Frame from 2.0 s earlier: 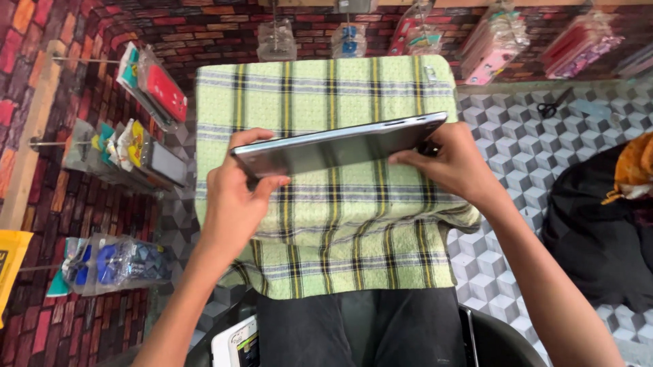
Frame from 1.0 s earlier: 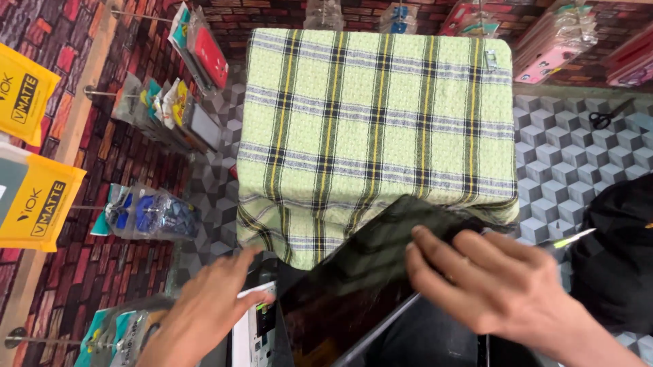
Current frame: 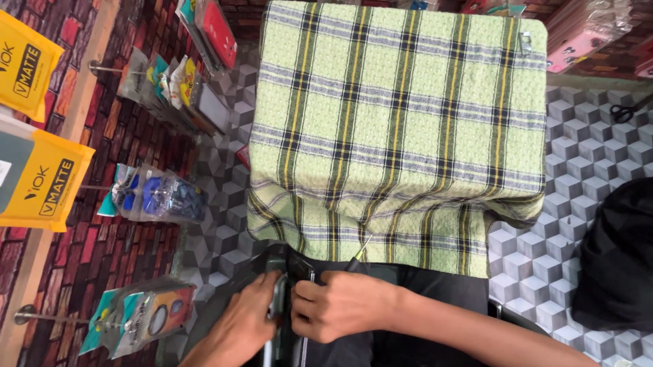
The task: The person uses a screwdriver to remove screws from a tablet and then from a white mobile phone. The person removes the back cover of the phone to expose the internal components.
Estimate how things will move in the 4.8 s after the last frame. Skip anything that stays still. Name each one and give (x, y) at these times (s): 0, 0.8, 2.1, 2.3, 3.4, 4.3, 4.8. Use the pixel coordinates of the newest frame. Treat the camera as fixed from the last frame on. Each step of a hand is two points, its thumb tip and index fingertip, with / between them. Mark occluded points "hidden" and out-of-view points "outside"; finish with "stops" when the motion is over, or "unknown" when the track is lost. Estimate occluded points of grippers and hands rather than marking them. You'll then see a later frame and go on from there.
black tablet: (301, 318) (300, 286) (260, 315) (255, 312) (283, 282) stops
white tablet back cover: hidden (219, 299) (243, 316) (239, 313) hidden hidden hidden
white mobile phone: (273, 321) hidden (269, 314) (269, 311) (421, 111) (407, 110) (402, 113)
black and green phone battery: hidden hidden hidden hidden (446, 112) (431, 112) (424, 121)
green and black screwdriver: (356, 259) (394, 211) (330, 267) (322, 276) (495, 75) hidden hidden
left hand: (276, 312)/(277, 278) (205, 291)/(198, 240) (261, 319)/(255, 243) (260, 309)/(256, 230) (404, 159)/(404, 73) (415, 142)/(403, 82) (414, 147)/(401, 87)
right hand: (312, 318)/(314, 311) (330, 255)/(314, 249) (283, 307)/(263, 294) (288, 326)/(277, 314) (453, 83)/(446, 67) (449, 130)/(422, 100) (424, 112)/(411, 108)

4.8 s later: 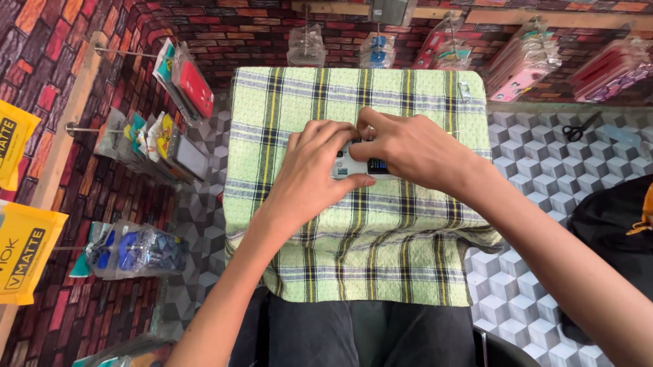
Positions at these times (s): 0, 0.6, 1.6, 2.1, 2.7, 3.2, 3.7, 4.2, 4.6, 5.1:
white mobile phone: (359, 157) (369, 159) (368, 158) (370, 153) (375, 161) (375, 161) (375, 161) (376, 159) (366, 161) (363, 161)
black and green phone battery: (379, 164) (387, 160) (388, 158) (471, 100) (338, 126) (338, 114) (434, 107) (422, 108) stops
green and black screwdriver: hidden hidden hidden (523, 121) (401, 109) (434, 116) (526, 116) (499, 132) (452, 153) (456, 157)
left hand: (373, 188)/(354, 135) (371, 187)/(353, 135) (373, 187)/(355, 134) (372, 187)/(352, 133) (344, 133)/(337, 115) (334, 124)/(326, 94) (428, 92)/(430, 77) (392, 187)/(388, 132) (373, 183)/(399, 158) (372, 184)/(401, 172)
right hand: (378, 155)/(366, 153) (385, 140)/(370, 146) (407, 148)/(376, 136) (490, 87)/(484, 82) (361, 106)/(360, 100) (436, 126)/(465, 70) (528, 118)/(584, 68) (489, 142)/(517, 90) (437, 169)/(485, 128) (436, 169)/(494, 142)

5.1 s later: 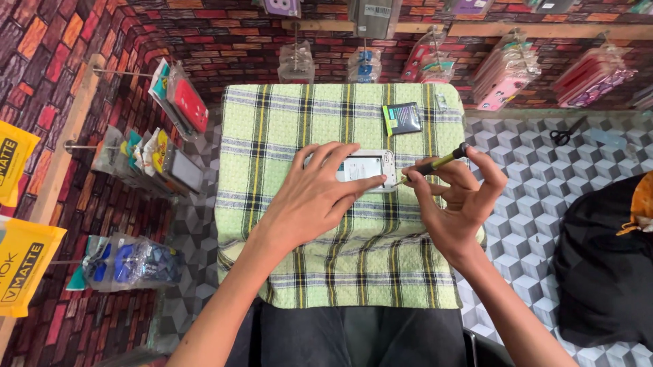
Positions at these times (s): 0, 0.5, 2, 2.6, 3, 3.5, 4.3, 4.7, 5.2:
white mobile phone: (350, 171) (350, 171) (351, 171) (351, 171) (349, 162) (349, 160) (328, 138) (338, 155) (347, 171)
green and black screwdriver: (434, 165) (420, 161) (424, 155) (421, 153) (451, 145) (467, 144) (469, 140) (406, 155) (434, 148)
left hand: (356, 194)/(384, 181) (356, 193)/(381, 180) (357, 192)/(381, 182) (357, 191)/(381, 181) (357, 185)/(347, 131) (343, 174)/(352, 165) (326, 154)/(323, 116) (344, 180)/(333, 129) (326, 188)/(357, 151)
right hand: (416, 177)/(466, 151) (415, 175)/(441, 143) (414, 168)/(454, 135) (414, 169)/(447, 133) (434, 159)/(485, 124) (451, 160)/(512, 126) (451, 151)/(483, 117) (394, 159)/(395, 146) (418, 154)/(427, 146)

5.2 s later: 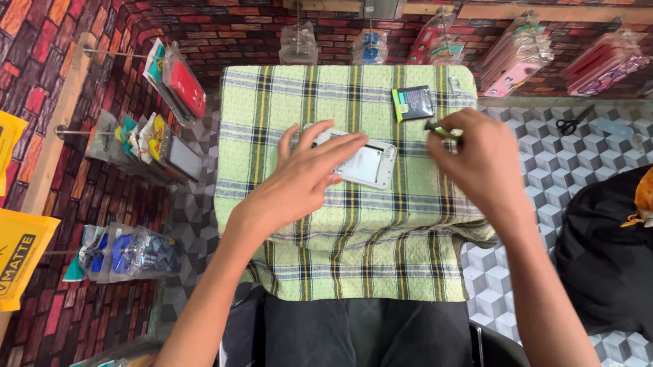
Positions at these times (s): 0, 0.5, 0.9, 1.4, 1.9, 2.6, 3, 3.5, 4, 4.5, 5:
white mobile phone: (352, 158) (352, 155) (352, 162) (346, 180) (364, 160) stops
green and black screwdriver: (445, 134) (463, 138) (497, 112) (463, 124) (438, 141) (453, 137) (450, 137) (448, 139) (444, 137) (440, 140) (434, 138)
left hand: (331, 175)/(364, 136) (394, 210)/(363, 127) (395, 197)/(380, 153) (383, 206)/(341, 145) (355, 189)/(358, 129) (359, 191)/(359, 137) (360, 191)/(360, 142) (360, 191)/(361, 144) (357, 187)/(377, 176) stops
right hand: (428, 140)/(437, 132) (453, 138)/(456, 130) (493, 113)/(490, 106) (460, 127)/(451, 115) (432, 154)/(478, 105) (448, 150)/(493, 110) (443, 148)/(485, 109) (434, 151)/(480, 115) (429, 149)/(473, 112) (428, 156)/(465, 118) (423, 153)/(461, 113)

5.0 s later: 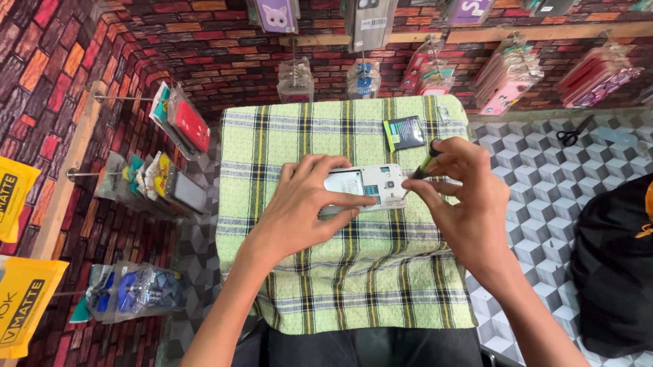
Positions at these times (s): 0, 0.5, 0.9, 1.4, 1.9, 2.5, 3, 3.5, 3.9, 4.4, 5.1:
white mobile phone: (360, 190) (361, 187) (360, 188) (359, 189) (359, 190) (390, 198) (392, 191) (397, 197) (360, 182) (361, 180) (358, 175)
green and black screwdriver: (423, 167) (425, 169) (429, 167) (429, 169) (435, 167) (520, 140) (525, 138) (528, 141) (495, 143) (437, 182) (479, 152)
left hand: (354, 217)/(368, 206) (355, 218)/(370, 206) (354, 217)/(369, 206) (355, 217)/(369, 206) (354, 217)/(368, 206) (381, 202)/(403, 186) (376, 198)/(393, 192) (380, 201)/(393, 199) (350, 182)/(360, 152) (345, 181)/(356, 160) (340, 198)/(372, 153)
right hand: (414, 181)/(446, 144) (422, 187)/(449, 150) (423, 184)/(454, 148) (420, 183)/(451, 148) (430, 182)/(463, 149) (503, 148)/(573, 124) (501, 147)/(574, 122) (502, 148)/(580, 123) (479, 156)/(543, 126) (420, 184)/(428, 174) (454, 146)/(464, 155)

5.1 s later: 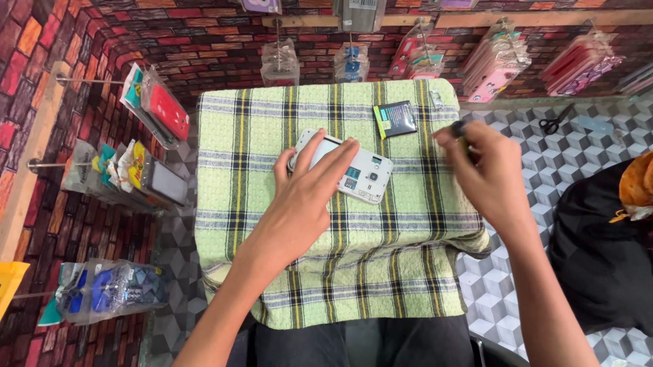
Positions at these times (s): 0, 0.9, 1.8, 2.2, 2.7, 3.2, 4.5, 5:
green and black screwdriver: (464, 140) (413, 147) (409, 149) (406, 156) (409, 155) (410, 153) (409, 162) (406, 164)
left hand: (324, 191)/(355, 143) (365, 218)/(366, 169) unknown
right hand: (440, 134)/(450, 143) (400, 168)/(434, 117) (398, 167)/(428, 119) (404, 176)/(427, 134) (402, 175)/(429, 134) (396, 175)/(428, 129) (404, 173)/(435, 135) (407, 182)/(431, 146)

